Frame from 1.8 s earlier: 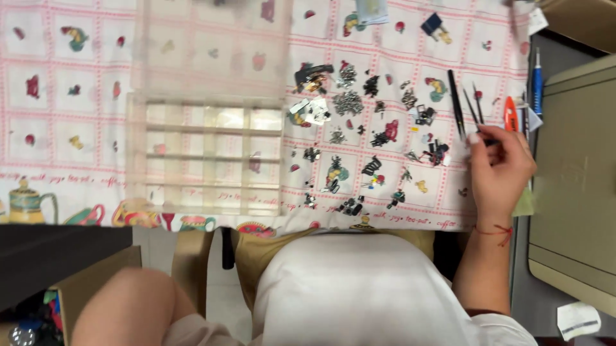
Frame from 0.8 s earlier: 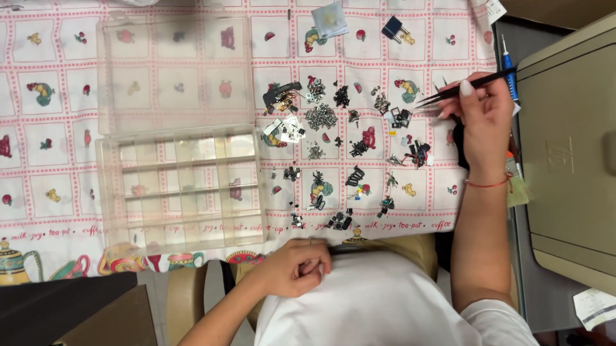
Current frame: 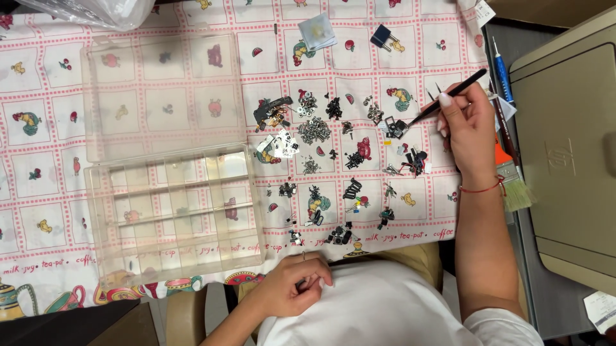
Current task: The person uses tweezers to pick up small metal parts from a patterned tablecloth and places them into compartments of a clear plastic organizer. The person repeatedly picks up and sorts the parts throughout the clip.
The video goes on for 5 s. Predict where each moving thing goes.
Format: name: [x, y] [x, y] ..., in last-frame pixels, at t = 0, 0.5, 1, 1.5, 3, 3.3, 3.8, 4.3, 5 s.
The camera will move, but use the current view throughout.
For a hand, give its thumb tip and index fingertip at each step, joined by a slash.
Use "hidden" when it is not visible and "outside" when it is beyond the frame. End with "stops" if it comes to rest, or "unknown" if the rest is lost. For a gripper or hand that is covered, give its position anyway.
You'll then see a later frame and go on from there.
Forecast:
black tweezers: [446, 99] [470, 91] [451, 105] [460, 96] [449, 104] [449, 108] [458, 100] [455, 99] [453, 100]
solid black square part: [400, 126] [413, 114] [406, 118] [407, 121] [407, 121] [407, 121] [407, 121] [404, 121] [401, 121]
two-slot metal frame: [396, 132] [414, 111] [413, 114] stops
right hand: [442, 94]/[445, 99] [467, 86]/[472, 92] [448, 106]/[445, 103] [435, 106]/[445, 98] [426, 114]/[428, 105] [423, 117]/[425, 109] [438, 103]/[440, 102] [432, 105]/[440, 103] [430, 108]/[437, 103]

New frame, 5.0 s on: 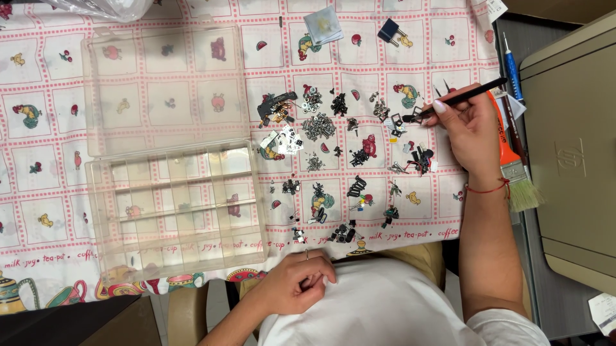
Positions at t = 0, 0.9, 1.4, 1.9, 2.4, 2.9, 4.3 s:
black tweezers: [462, 97] [471, 98] [292, 196] [253, 259] [254, 263] [264, 259] [470, 122]
solid black square part: [408, 118] [409, 118] [263, 215] [240, 237] [240, 239] [251, 249] [251, 249]
right hand: [438, 105]/[445, 100] [443, 103]/[456, 92] [273, 206]/[280, 198] [237, 259]/[238, 261] [239, 264]/[234, 265] [248, 261]/[246, 260] [446, 119]/[449, 116]

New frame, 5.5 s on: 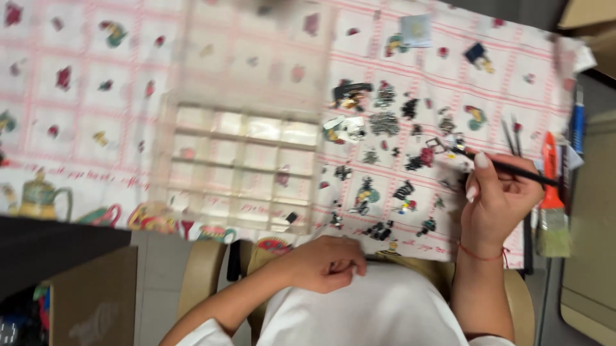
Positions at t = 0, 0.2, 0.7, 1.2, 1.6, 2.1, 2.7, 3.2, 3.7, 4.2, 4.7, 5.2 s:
black tweezers: [505, 167] [428, 176] [357, 208] [343, 219] [383, 202] [562, 152] [528, 133] [526, 136] [521, 137] [522, 137] [544, 137] [497, 171]
two-slot metal frame: [436, 145] [366, 177] [308, 215] [291, 208] stops
small black square frame: hidden hidden hidden hidden hidden hidden [461, 148] [461, 148] [461, 148] [461, 148] [485, 129] [428, 156]
right hand: [481, 156]/[487, 161] [411, 175]/[421, 177] [337, 211]/[343, 210] [320, 220]/[324, 214] [363, 205]/[370, 197] [527, 139]/[541, 139] [502, 132]/[509, 128] [497, 133]/[504, 130] [491, 135]/[499, 131] [496, 134]/[502, 133] [519, 128]/[527, 128] [464, 162]/[481, 163]

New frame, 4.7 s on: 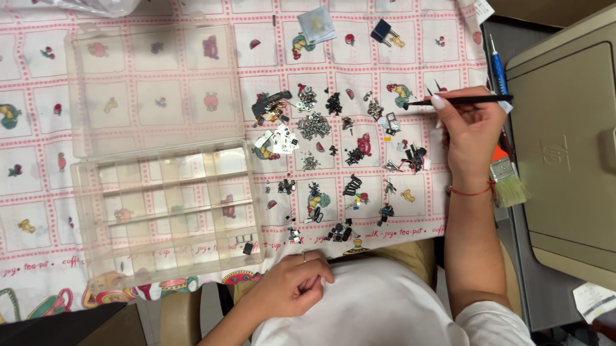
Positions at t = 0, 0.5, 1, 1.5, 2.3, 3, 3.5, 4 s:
black tweezers: [459, 100] [413, 152] [304, 224] [271, 239] [317, 207] [449, 124] [443, 127] [442, 127]
small black square frame: [405, 106] [352, 153] [259, 232] [244, 244] [236, 246] stops
left hand: [318, 279]/[330, 283] [312, 286]/[322, 290] [317, 285]/[324, 289] [315, 282]/[315, 292] [317, 286]/[324, 289] [320, 279]/[330, 284] stops
right hand: [434, 97]/[442, 95] [381, 152]/[398, 148] [285, 227]/[286, 228] [252, 248]/[249, 244] [294, 217]/[298, 207] [426, 121]/[431, 118] [420, 126]/[425, 121] [418, 127]/[425, 122]

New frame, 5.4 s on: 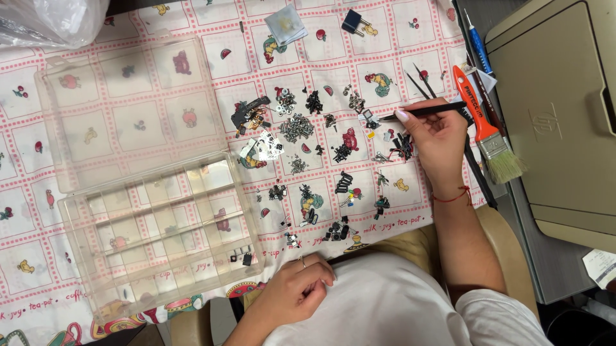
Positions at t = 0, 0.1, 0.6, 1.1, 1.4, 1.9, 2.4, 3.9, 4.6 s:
black tweezers: [424, 111] [423, 111] [432, 109] [414, 129] [340, 196] [272, 232] [284, 226] [419, 125] [398, 154]
tiny black metal bracket: [372, 125] [372, 125] [372, 125] hidden hidden hidden hidden [375, 125] [347, 153]
right hand: [399, 112]/[405, 108] [399, 113]/[406, 108] [409, 106]/[415, 104] [387, 126]/[397, 128] [311, 202]/[321, 199] [260, 243]/[259, 237] [266, 238]/[266, 230] [397, 124]/[400, 121] [373, 145]/[383, 145]

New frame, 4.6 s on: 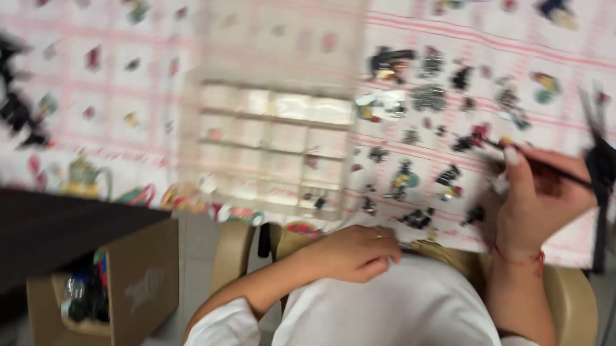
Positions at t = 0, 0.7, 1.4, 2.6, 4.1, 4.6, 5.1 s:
black tweezers: [541, 165] [367, 212] [368, 211] [374, 211] [605, 109] [606, 110] outside
tiny black metal bracket: [480, 140] [322, 196] [328, 200] [327, 193] stops
left hand: [383, 257]/[395, 261] [388, 253]/[370, 263] [389, 256]/[370, 264] [386, 256]/[372, 264] [387, 249]/[401, 260] stops
right hand: [513, 144]/[527, 148] [347, 208]/[346, 204] [352, 207]/[349, 206] [351, 208]/[350, 203] [570, 106]/[581, 103] [568, 107]/[574, 103] [584, 106]/[590, 104]

